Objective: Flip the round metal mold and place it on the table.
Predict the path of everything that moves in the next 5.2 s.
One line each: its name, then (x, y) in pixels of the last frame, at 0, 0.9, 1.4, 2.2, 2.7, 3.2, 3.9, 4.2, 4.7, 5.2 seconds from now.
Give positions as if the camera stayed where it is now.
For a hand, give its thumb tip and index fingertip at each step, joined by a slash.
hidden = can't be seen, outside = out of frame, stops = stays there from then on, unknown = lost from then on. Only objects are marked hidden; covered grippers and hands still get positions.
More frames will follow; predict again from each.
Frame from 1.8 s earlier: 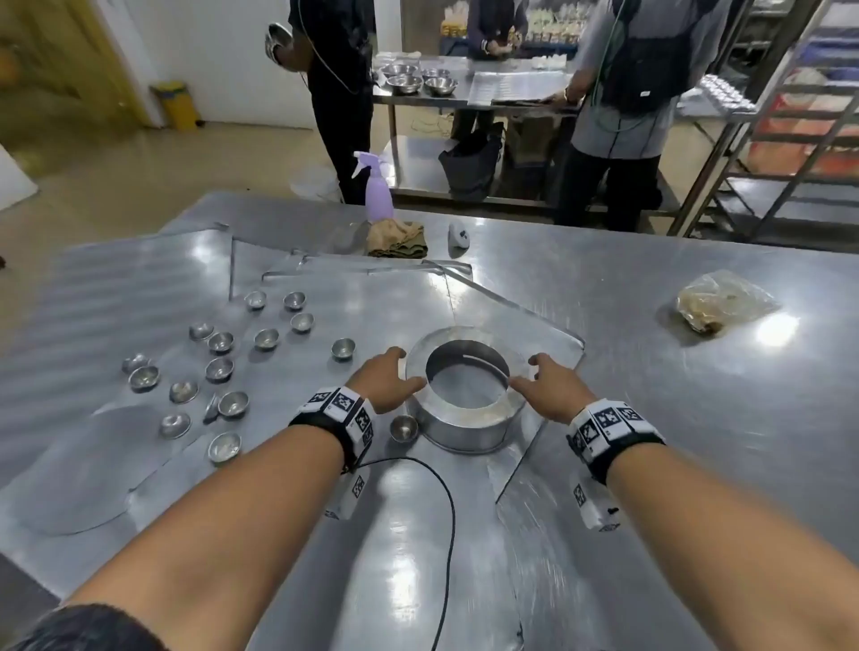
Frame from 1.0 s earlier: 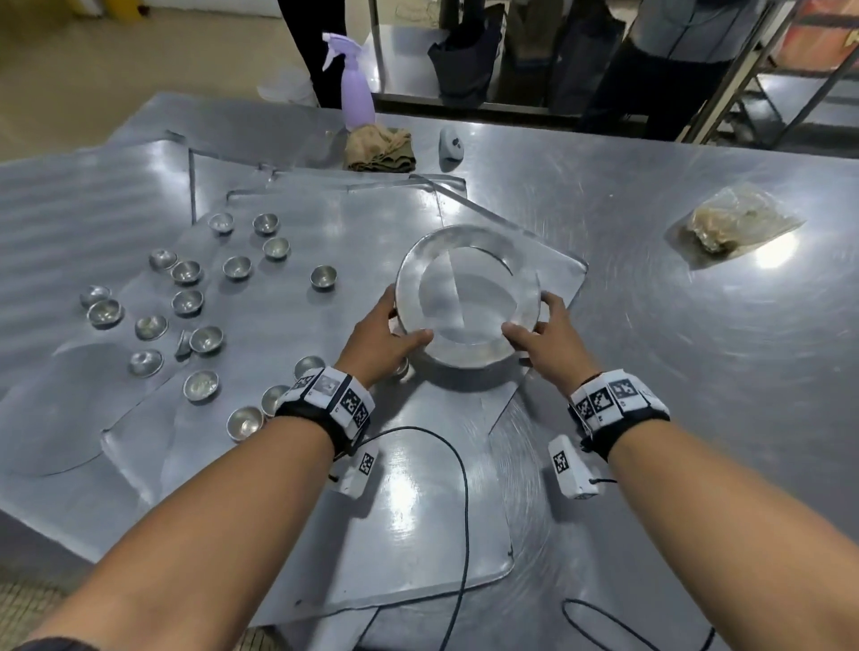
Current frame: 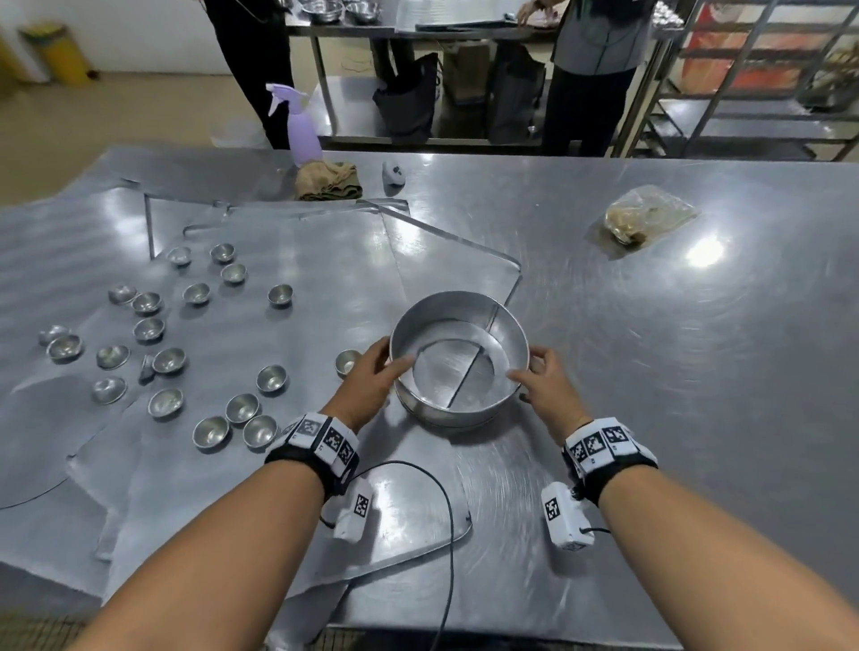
flat round metal disc: (40, 443) (40, 443) (40, 443) (40, 443) (33, 432) (0, 415) outside (12, 309) (189, 339) (375, 380)
left hand: (414, 358)/(412, 337) (386, 389)/(372, 379) (89, 560)/(75, 558) outside outside outside outside outside (109, 324)/(120, 296) (303, 358)/(313, 326)
right hand: (508, 372)/(522, 355) (487, 362)/(491, 340) (187, 459)/(191, 443) (38, 438)/(68, 413) (68, 432)/(100, 407) (26, 394)/(62, 398) outside (44, 312)/(70, 286) (221, 360)/(244, 335) (427, 402)/(447, 383)

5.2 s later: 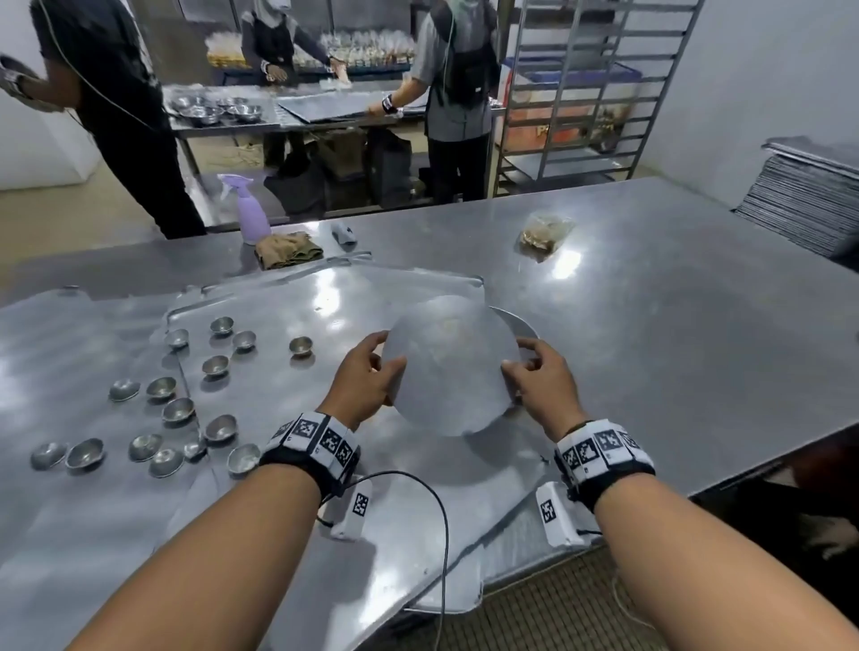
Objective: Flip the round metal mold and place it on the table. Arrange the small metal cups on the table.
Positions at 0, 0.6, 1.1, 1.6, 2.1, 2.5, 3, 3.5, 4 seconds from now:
round metal mold: (518, 329) (518, 329) (518, 329) (531, 320) (550, 300) (576, 283) (561, 282) (552, 291) (552, 291)
flat round metal disc: (451, 365) (480, 321) (484, 349) (481, 365) (512, 335) (552, 307) (551, 295) stops
left hand: (403, 356)/(397, 333) (442, 291)/(440, 277) (451, 320)/(451, 310) (467, 359)/(428, 351) (494, 329)/(470, 311) (539, 297)/(516, 291) (535, 280)/(515, 284) (477, 327)/(472, 337) (342, 425)/(319, 421)
right hand: (505, 361)/(512, 344) (523, 318)/(536, 317) (525, 328)/(536, 341) (516, 327)/(509, 314) (559, 315)/(556, 311) (599, 299)/(592, 287) (596, 282)/(601, 274) (520, 307)/(516, 304) (413, 376)/(405, 360)

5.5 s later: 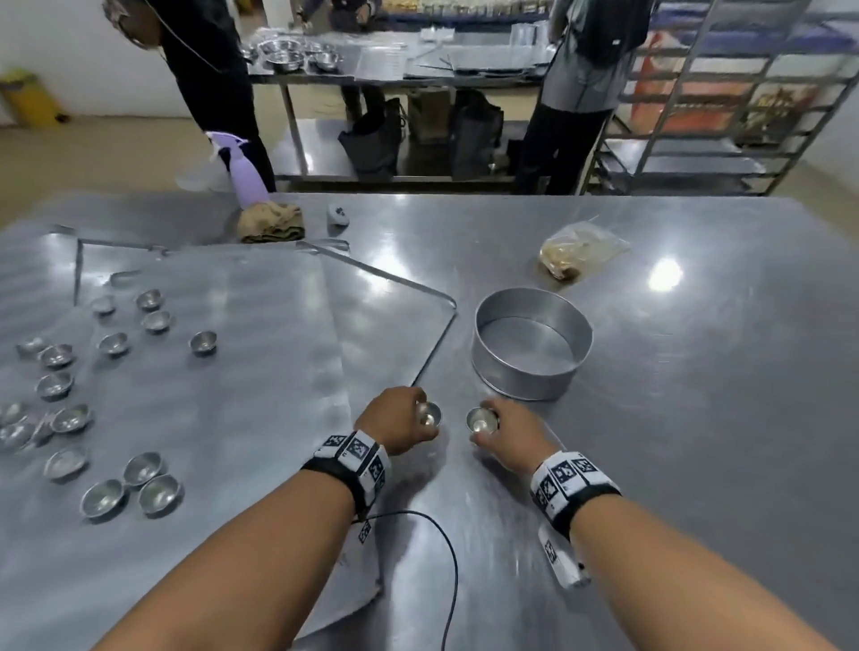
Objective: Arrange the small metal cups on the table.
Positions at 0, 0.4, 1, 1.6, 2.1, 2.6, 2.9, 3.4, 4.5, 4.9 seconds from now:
small metal cup: (482, 420) (560, 428) (567, 409) stops
small metal cup: (428, 415) (513, 425) (537, 409) stops
small metal cup: (102, 499) (102, 499) (102, 499) (102, 499) (102, 499) (102, 499) (98, 500) (96, 494) (413, 400) (492, 423)
small metal cup: (160, 494) (160, 494) (160, 494) (160, 494) (160, 494) (160, 494) (159, 493) (160, 486) (482, 396) (563, 427)
left hand: (436, 430)/(425, 410) (524, 439)/(516, 419) (550, 417)/(538, 402) (542, 420)/(530, 397) (411, 411)/(400, 417) (118, 505)/(119, 499) (96, 522)/(76, 485) (105, 502)/(100, 483) (430, 413)/(414, 387) (508, 439)/(493, 411)
right hand: (468, 439)/(478, 410) (556, 443)/(560, 411) (566, 418)/(571, 411) (572, 410)/(580, 392) (465, 406)/(467, 399) (227, 470)/(234, 454) (147, 513)/(165, 472) (140, 507)/(144, 483) (464, 409)/(478, 380) (547, 438)/(559, 419)

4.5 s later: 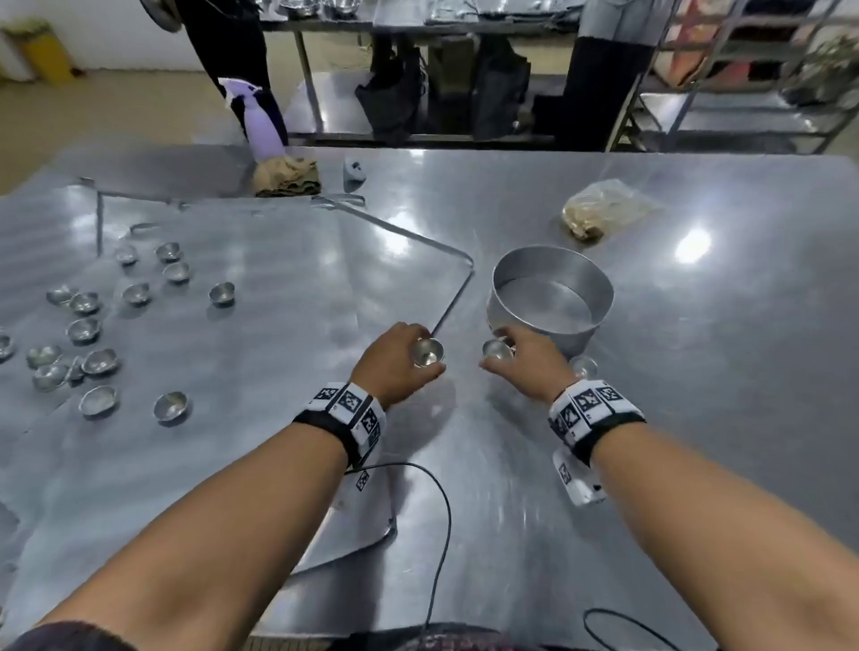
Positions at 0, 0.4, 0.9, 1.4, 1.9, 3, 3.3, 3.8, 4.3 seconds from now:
small metal cup: (427, 353) (505, 379) (504, 396) (485, 379) (487, 374) (497, 365) stops
small metal cup: (497, 352) (575, 385) (544, 406) (513, 387) (518, 377) (526, 368) stops
left hand: (444, 366)/(428, 340) (521, 395)/(507, 368) (517, 411)/(505, 379) (499, 389)/(480, 387) (499, 389)/(484, 357) (503, 373)/(496, 366) (503, 373)/(496, 362) (503, 374)/(490, 344) (415, 369)/(404, 360)
right hand: (478, 363)/(493, 335) (561, 395)/(573, 377) (539, 419)/(546, 389) (512, 395)/(514, 377) (518, 374)/(528, 358) (525, 368)/(531, 362) (524, 368)/(530, 362) (525, 368)/(533, 362) (442, 356)/(451, 357)

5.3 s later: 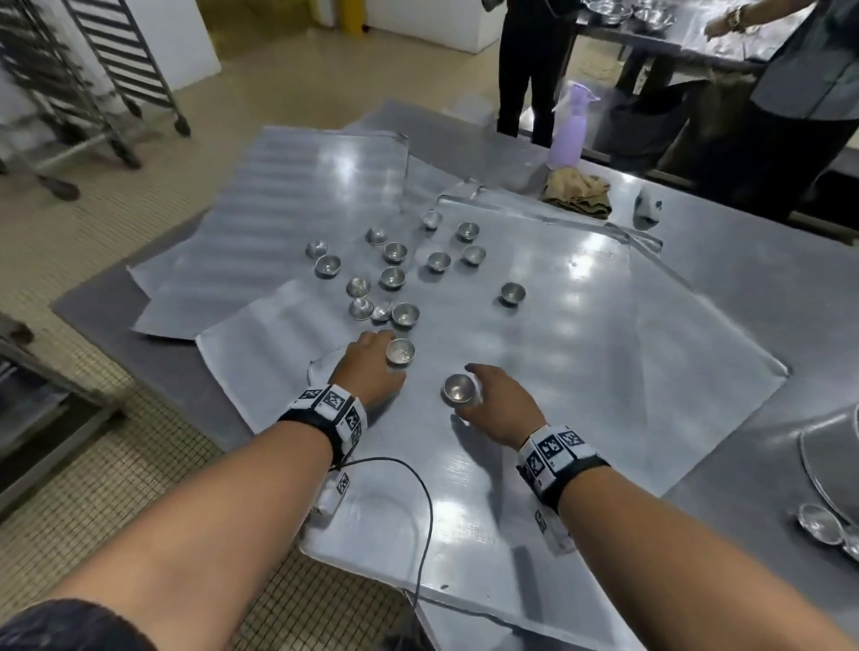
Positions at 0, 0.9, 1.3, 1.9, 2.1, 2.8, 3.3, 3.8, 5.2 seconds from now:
small metal cup: (459, 389) (499, 405) (667, 460) outside outside outside outside outside hidden
small metal cup: (399, 352) (451, 383) (602, 430) (804, 580) (846, 615) outside outside outside hidden
left hand: (400, 374)/(393, 339) (463, 400)/(456, 369) (622, 456)/(608, 414) (847, 628)/(834, 581) outside outside outside outside (407, 347)/(405, 327)
right hand: (456, 407)/(468, 364) (488, 420)/(499, 392) (655, 474)/(666, 440) outside outside outside outside outside (495, 358)/(501, 348)

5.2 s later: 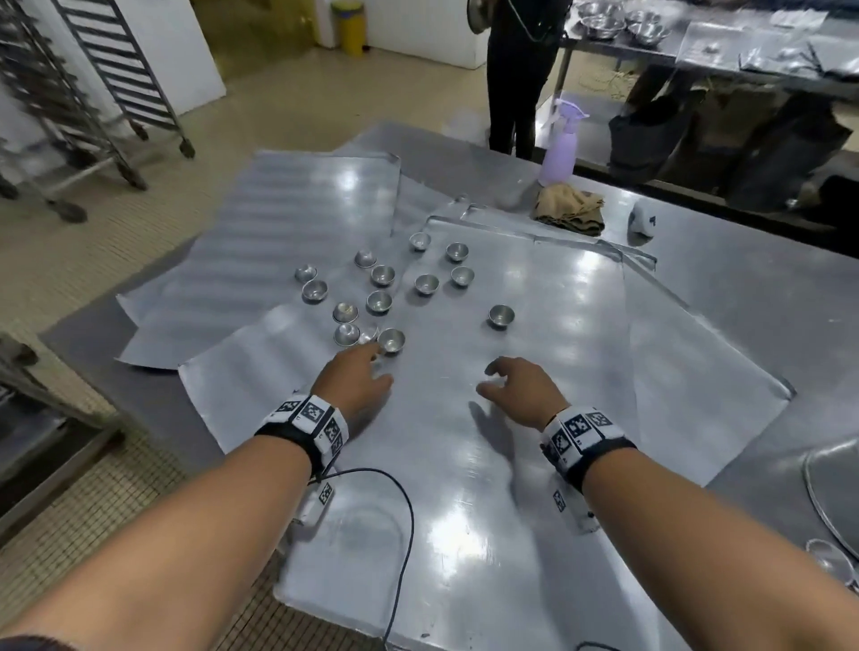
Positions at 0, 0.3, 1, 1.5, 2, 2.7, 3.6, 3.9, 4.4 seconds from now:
small metal cup: (389, 341) (394, 342) (401, 355) (544, 431) (795, 625) (815, 645) (833, 612) (825, 604) (823, 603)
small metal cup: (501, 317) (499, 316) (491, 332) (596, 460) outside outside (858, 630) stops
left hand: (389, 377)/(388, 355) (401, 356)/(398, 323) (412, 364)/(402, 341) (565, 455)/(558, 417) outside/(826, 624) outside/(824, 628) outside/(854, 629) outside/(847, 613) outside/(842, 613)
right hand: (481, 387)/(488, 375) (486, 345)/(496, 322) (483, 338)/(491, 327) (590, 482)/(595, 452) outside outside outside outside outside

